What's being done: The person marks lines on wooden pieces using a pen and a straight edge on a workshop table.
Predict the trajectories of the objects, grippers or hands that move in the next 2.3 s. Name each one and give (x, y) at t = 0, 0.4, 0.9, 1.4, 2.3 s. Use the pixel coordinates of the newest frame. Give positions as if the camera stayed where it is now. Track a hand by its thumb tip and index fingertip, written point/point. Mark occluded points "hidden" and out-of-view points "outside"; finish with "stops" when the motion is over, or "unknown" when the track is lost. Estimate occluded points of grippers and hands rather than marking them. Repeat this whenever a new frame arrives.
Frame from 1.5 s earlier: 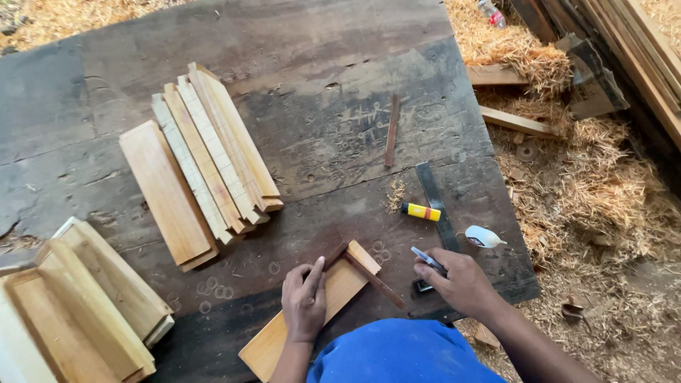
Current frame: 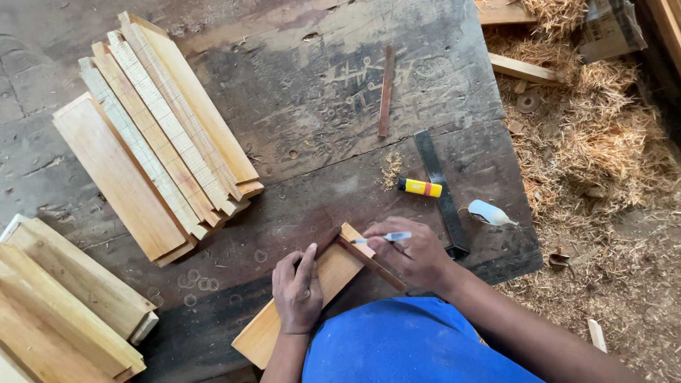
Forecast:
light blue and white pen: (385, 237) (384, 247) (377, 248) (384, 252) (416, 267)
right hand: (372, 243)/(369, 235) (373, 251)/(369, 240) (369, 251)/(362, 242) (375, 257)/(365, 248) (403, 272)/(399, 268)

